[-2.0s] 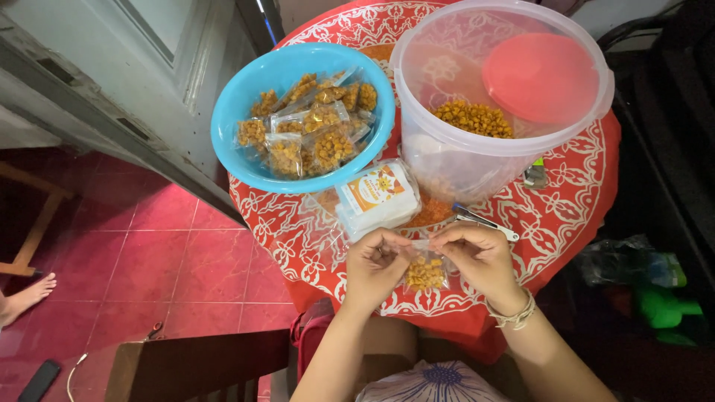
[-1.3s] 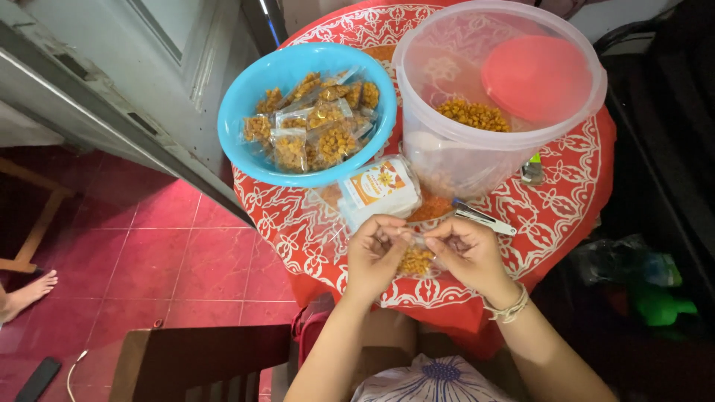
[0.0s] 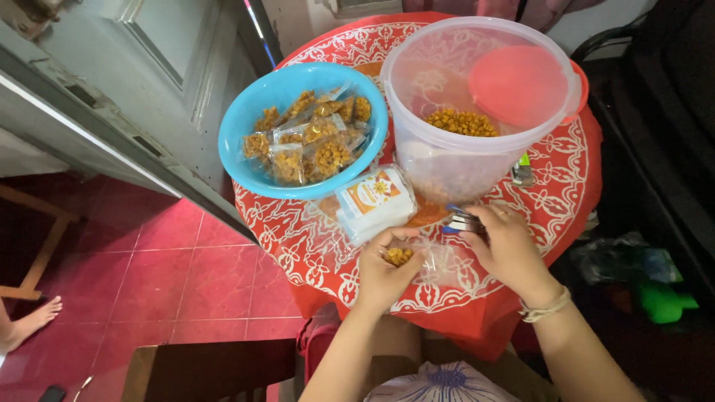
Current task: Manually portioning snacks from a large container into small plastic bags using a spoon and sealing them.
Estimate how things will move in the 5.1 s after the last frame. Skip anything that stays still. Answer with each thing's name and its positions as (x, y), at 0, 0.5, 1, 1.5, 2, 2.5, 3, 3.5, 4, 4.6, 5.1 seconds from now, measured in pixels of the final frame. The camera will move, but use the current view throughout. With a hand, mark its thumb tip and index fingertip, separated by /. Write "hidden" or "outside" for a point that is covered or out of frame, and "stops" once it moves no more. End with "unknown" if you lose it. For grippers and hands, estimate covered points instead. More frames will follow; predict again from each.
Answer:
small clear bag filled with snacks: (402, 256) (403, 256) (405, 261) (403, 258) (406, 245) (405, 243) (411, 244) (411, 239) (429, 238) (433, 244) (435, 248)
blue and silver stapler: (464, 222) (441, 247) (431, 253) (450, 225) (466, 229) (435, 247) (438, 251) (472, 221) (473, 222) (446, 232) (458, 241)
left hand: (423, 256)/(416, 235) (421, 255)/(407, 234) (421, 260)/(410, 235) (421, 257)/(407, 234) (421, 254)/(412, 238) (421, 250)/(410, 233) (430, 254)/(417, 233) (421, 251)/(398, 224) (445, 252)/(424, 220) (449, 237)/(445, 228) (405, 222)/(400, 205)
right hand: (465, 234)/(466, 210) (449, 230)/(437, 235) (436, 222)/(449, 246) (423, 244)/(430, 226) (431, 231)/(434, 227) (440, 225)/(444, 245) (446, 223)/(455, 249) (499, 227)/(459, 220) (504, 214)/(466, 212) (464, 228)/(445, 223) (517, 230)/(506, 221)

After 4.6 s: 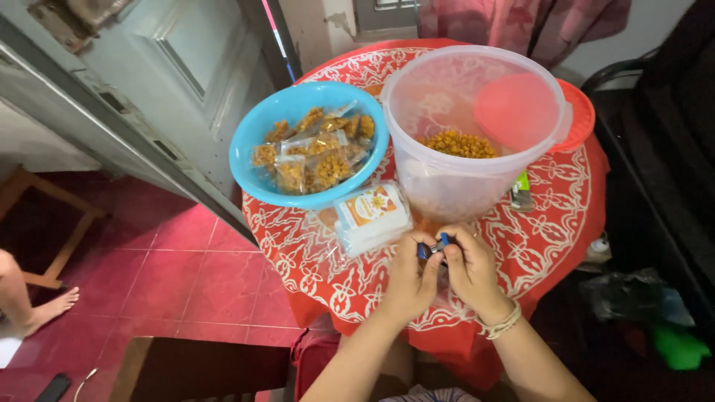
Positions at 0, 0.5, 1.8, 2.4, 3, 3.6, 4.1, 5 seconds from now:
blue and silver stapler: (433, 247) (446, 257) (410, 287) (410, 288) (412, 285) (414, 285) (417, 277) (415, 275)
left hand: (437, 253)/(434, 243) (397, 235)/(394, 219) (403, 261)/(400, 250) (404, 276)/(398, 251) (411, 279)/(403, 249) (405, 243)/(412, 241) (419, 245)/(431, 243) (427, 275)/(418, 242)
right hand: (450, 243)/(434, 238) (501, 249)/(494, 240) (427, 348)/(431, 347) (426, 348)/(429, 346) (422, 329)/(425, 318) (413, 272)/(410, 267) (422, 279)/(418, 285) (537, 215)/(536, 203)

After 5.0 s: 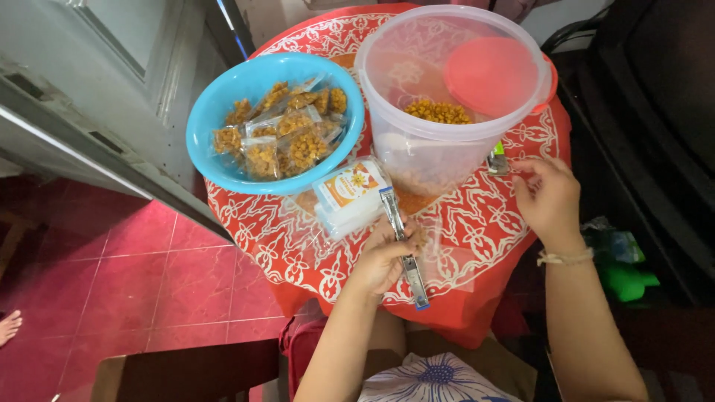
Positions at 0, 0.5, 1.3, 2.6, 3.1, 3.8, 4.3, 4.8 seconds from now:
blue and silver stapler: (404, 250) (405, 249) (405, 254) (404, 257) (406, 258) (408, 260) (380, 288) (377, 309)
small strip of metal staples: (497, 164) (498, 166) (402, 219) hidden hidden hidden hidden hidden
left hand: (416, 248)/(404, 216) (418, 251)/(406, 218) (425, 258)/(414, 220) (423, 260)/(415, 226) (424, 259)/(414, 228) (424, 258)/(416, 226) (412, 292)/(413, 268) (408, 317)/(417, 297)
right hand: (516, 178)/(515, 166) (505, 168)/(504, 161) (411, 217)/(404, 219) (408, 228)/(405, 231) (424, 225)/(411, 227) (450, 211)/(428, 198) (438, 258)/(432, 239) (425, 271)/(421, 259)

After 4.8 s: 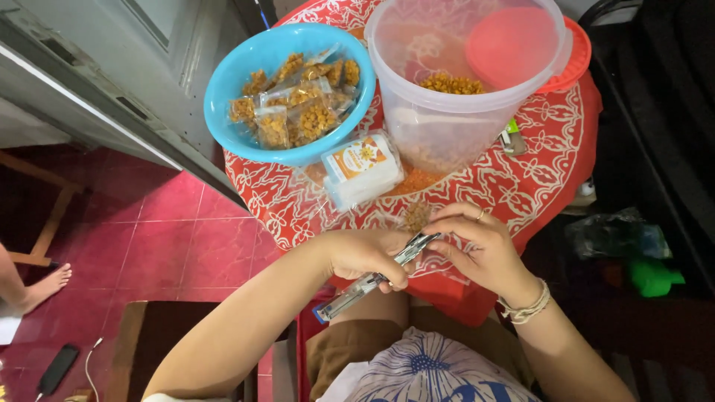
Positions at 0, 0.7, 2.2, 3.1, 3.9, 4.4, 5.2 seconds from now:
blue and silver stapler: (378, 277) (402, 235) (418, 237) (394, 261) (397, 265) (527, 208) (463, 211)
left hand: (407, 287)/(418, 268) (391, 230)/(373, 247) (418, 234)/(391, 232) (413, 228)/(408, 242) (409, 252)/(422, 240) (434, 240)/(433, 210) (436, 224)/(428, 198)
right hand: (427, 242)/(424, 230) (425, 239)/(428, 229) (430, 242)/(429, 231) (400, 277)/(401, 259) (398, 296)/(396, 280) (558, 204)/(537, 177) (444, 218)/(442, 207)

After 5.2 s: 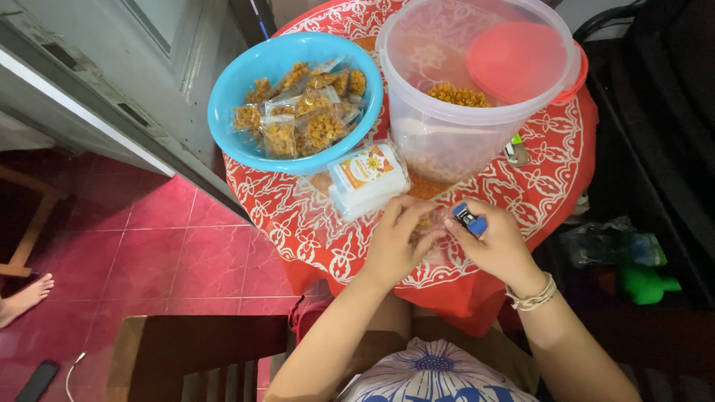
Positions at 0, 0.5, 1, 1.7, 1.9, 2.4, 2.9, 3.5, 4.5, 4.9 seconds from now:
small clear bag filled with snacks: (426, 224) (401, 212) (397, 211) (398, 214) (401, 215) (397, 209) (415, 213) (413, 218) (297, 101) (313, 109)
blue and silver stapler: (469, 220) (454, 217) (432, 216) (419, 218) (422, 219) (440, 204) hidden hidden (435, 205) (447, 201)
left hand: (443, 233)/(435, 207) (425, 226)/(406, 200) (417, 221)/(391, 194) (415, 225)/(394, 194) (417, 230)/(399, 196) (390, 211)/(394, 200) (408, 212)/(406, 208) (411, 212)/(409, 208) (315, 119)/(307, 90) (375, 196)/(378, 182)
right hand: (449, 227)/(448, 216) (428, 217)/(428, 210) (443, 190)/(429, 209) (433, 192)/(430, 217) (438, 191)/(429, 216) (436, 192)/(442, 197) (436, 213)/(439, 212) (434, 207)/(437, 215) (437, 198)/(440, 206) (435, 196)/(446, 208)

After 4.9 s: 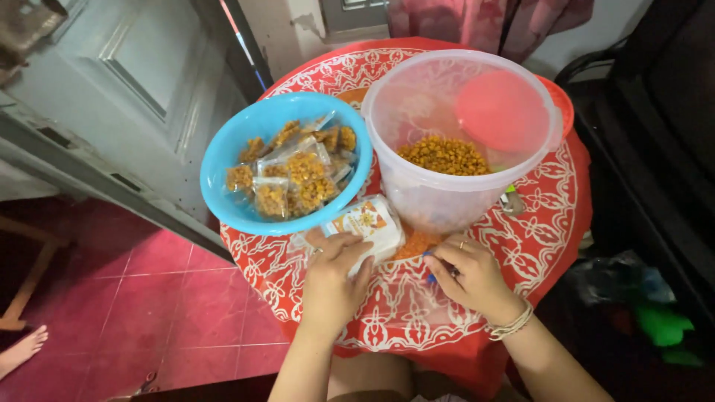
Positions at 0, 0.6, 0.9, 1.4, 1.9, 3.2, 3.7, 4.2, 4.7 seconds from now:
blue and silver stapler: (440, 267) (441, 262) (458, 254) (459, 254) (465, 256) (463, 244) stops
empty clear plastic bag: (416, 304) (416, 304) (411, 306) (405, 304) (409, 310) (413, 311) (411, 273) (402, 269) (400, 266)
white plastic spoon: hidden hidden hidden hidden hidden hidden hidden (462, 188) (432, 173)
left hand: (368, 258)/(369, 244) (411, 321)/(415, 310) (399, 309)/(402, 309) (391, 306)/(396, 290) (401, 291)/(384, 274) (423, 302)/(417, 283) (404, 247)/(399, 248) (401, 255)/(396, 252) (398, 253)/(391, 251)
right hand: (429, 258)/(441, 269) (422, 260)/(436, 260) (445, 250)/(444, 251) (445, 250)/(442, 251) (463, 258)/(465, 252) (432, 307)/(424, 295) (434, 135)/(436, 128) (443, 194)/(445, 185) (451, 152)/(453, 155)

